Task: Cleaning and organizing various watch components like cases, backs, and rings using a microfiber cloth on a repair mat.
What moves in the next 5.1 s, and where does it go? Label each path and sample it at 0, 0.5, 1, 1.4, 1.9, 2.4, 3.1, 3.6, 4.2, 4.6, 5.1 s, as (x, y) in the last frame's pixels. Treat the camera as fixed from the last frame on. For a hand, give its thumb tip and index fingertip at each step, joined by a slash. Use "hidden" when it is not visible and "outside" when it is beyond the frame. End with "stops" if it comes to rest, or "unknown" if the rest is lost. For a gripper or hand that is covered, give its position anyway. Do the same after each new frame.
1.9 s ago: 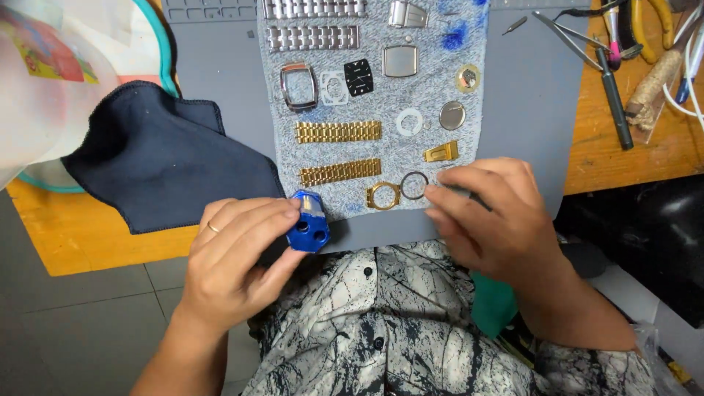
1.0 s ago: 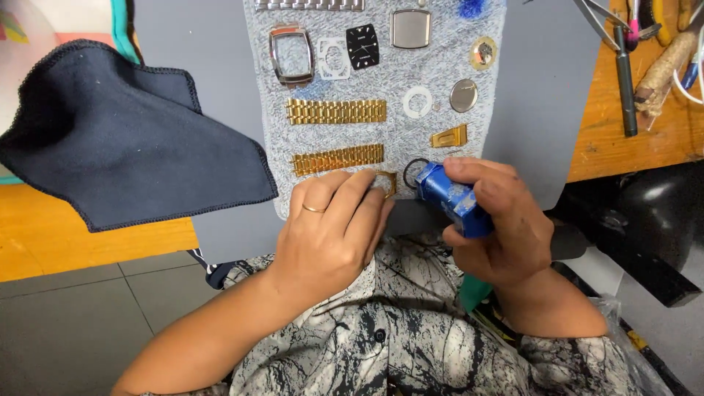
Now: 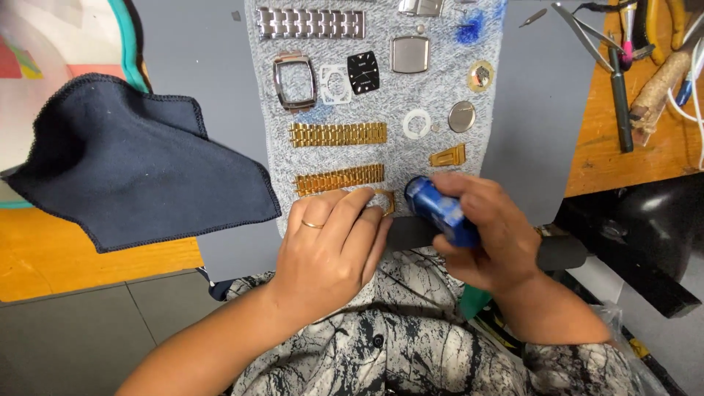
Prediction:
blue hexagonal metal tool: (441, 212) (441, 214) (429, 208) (430, 211) (433, 210) (433, 208) (431, 210) (480, 253) (430, 214) (515, 207) (620, 72)
left hand: (389, 219)/(377, 206) (392, 218)/(378, 214) (400, 222)/(380, 209) (390, 220)/(381, 210) (385, 223)/(382, 206) (381, 221)/(378, 205) (378, 218)/(380, 205) (379, 217)/(378, 205) (376, 221)/(375, 207) (385, 224)/(383, 207) (421, 206)/(424, 176)
right hand: (438, 240)/(463, 200) (439, 240)/(470, 207) (425, 240)/(446, 200) (426, 243)/(445, 204) (428, 240)/(448, 192) (427, 236)/(450, 191) (425, 233)/(443, 192) (473, 277)/(536, 267) (423, 230)/(436, 190) (528, 241)/(580, 188) (635, 72)/(701, 20)

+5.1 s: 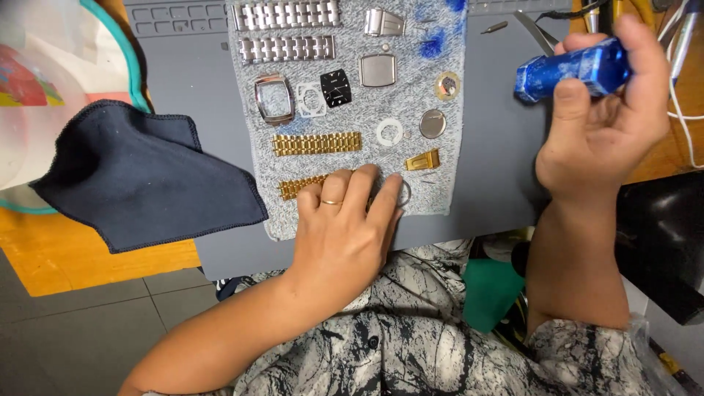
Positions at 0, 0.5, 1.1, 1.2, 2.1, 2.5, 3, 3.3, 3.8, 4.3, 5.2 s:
blue hexagonal metal tool: (572, 73) (542, 73) stops
black-rimmed round watch crystal: (403, 194) (401, 199) (373, 103) (362, 84) (350, 72) (348, 68) (339, 60) (346, 73) (347, 81) (344, 79) (352, 109)
left hand: (390, 204)/(393, 177) (392, 203)/(392, 199) (361, 119)/(365, 106) (351, 96)/(352, 90) (339, 85)/(338, 58) (324, 83)/(331, 79) (316, 80)/(333, 71) (320, 87)/(336, 61) (321, 89)/(340, 80) (327, 94)/(333, 74) (345, 114)/(331, 128)
right hand: (572, 72)/(621, 23) (525, 96)/(600, 17) (370, 132)/(376, 96) (361, 107)/(365, 88) (359, 78)/(364, 70) (408, 22)/(382, 65) (370, 57)/(357, 39) (366, 69)/(365, 60) (360, 86)/(358, 61) (360, 101)/(363, 84) (366, 107)/(370, 112)

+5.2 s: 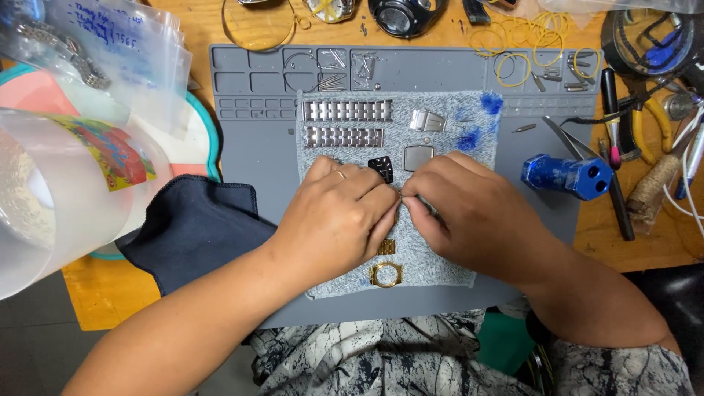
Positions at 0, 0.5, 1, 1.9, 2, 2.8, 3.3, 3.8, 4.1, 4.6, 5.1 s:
black-rimmed round watch crystal: (400, 198) hidden hidden (412, 188) (408, 185) (424, 197) (404, 255) (370, 297) (375, 301) (395, 383) (429, 377)
dark navy microfiber cloth: (191, 228) (191, 228) (191, 228) (191, 228) (191, 228) (191, 228) (191, 228) (201, 241) (184, 272) (341, 387) (408, 347)
left hand: (394, 201)/(380, 211) (396, 198)/(377, 212) (393, 200)/(380, 215) (393, 189)/(387, 196) (390, 187)/(387, 195) (407, 215)/(411, 204) (257, 353)/(240, 323) (180, 268)/(137, 278) (155, 312)/(149, 324) outside (396, 366)/(394, 342)
right hand: (414, 197)/(417, 203) (416, 199)/(429, 205) (417, 199)/(436, 207) (427, 209)/(411, 193) (425, 199)/(419, 202) (413, 202)/(421, 200) (407, 263)/(398, 234) (389, 297)/(351, 277) (399, 308)/(355, 272) (404, 390)/(397, 373) (434, 389)/(437, 364)

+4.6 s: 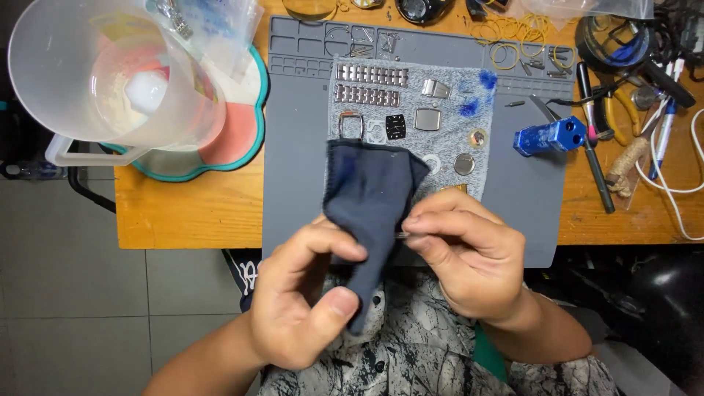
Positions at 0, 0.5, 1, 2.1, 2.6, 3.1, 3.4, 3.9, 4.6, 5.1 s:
black-rimmed round watch crystal: (407, 234) (434, 229) (422, 223) (435, 202) hidden hidden hidden hidden hidden hidden
dark navy microfiber cloth: (370, 209) (417, 227) (419, 249) (457, 198) (435, 208) (444, 217) (458, 209) (421, 213) (345, 193) (346, 190)
left hand: (348, 291)/(358, 258) (407, 229)/(407, 210) (401, 221)/(417, 212) (407, 200)/(417, 187) (416, 215)/(421, 206) (429, 225)/(431, 218) (436, 223)/(443, 204) (417, 236)/(420, 226) (342, 204)/(337, 212) (343, 203)/(332, 220)
right hand: (414, 240)/(409, 225) (438, 238)/(441, 218) (454, 252)/(456, 232) (515, 240)/(495, 198) (435, 216)/(444, 207) (444, 228)/(447, 221) (462, 221)/(465, 215) (433, 238)/(457, 250) (360, 200)/(367, 210) (363, 208)/(373, 217)

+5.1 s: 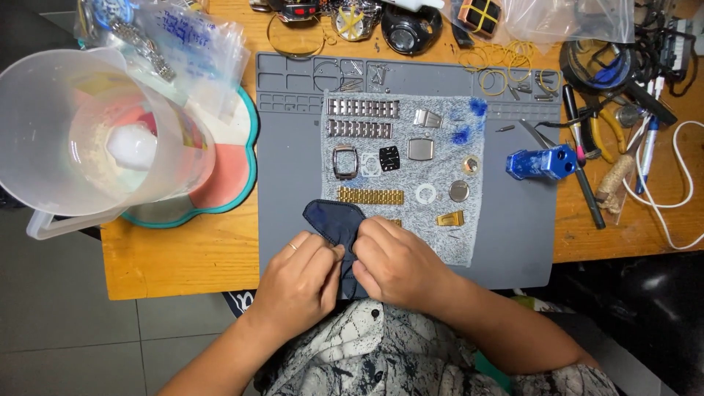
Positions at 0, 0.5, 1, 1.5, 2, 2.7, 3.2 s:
dark navy microfiber cloth: (341, 235) (342, 236) (388, 261) (408, 281) (473, 257) (508, 298) (479, 298)
left hand: (338, 251)/(328, 270) (337, 250)/(325, 276) (364, 267)/(373, 254) (384, 271)/(387, 264) (416, 331)/(416, 324) (403, 267)/(392, 231) (403, 264)/(396, 242)
right hand: (359, 252)/(370, 263) (361, 252)/(374, 266) (382, 283)/(390, 261) (421, 273)/(417, 272) (493, 256)/(483, 241) (496, 279)/(483, 285) (461, 269)/(469, 278)

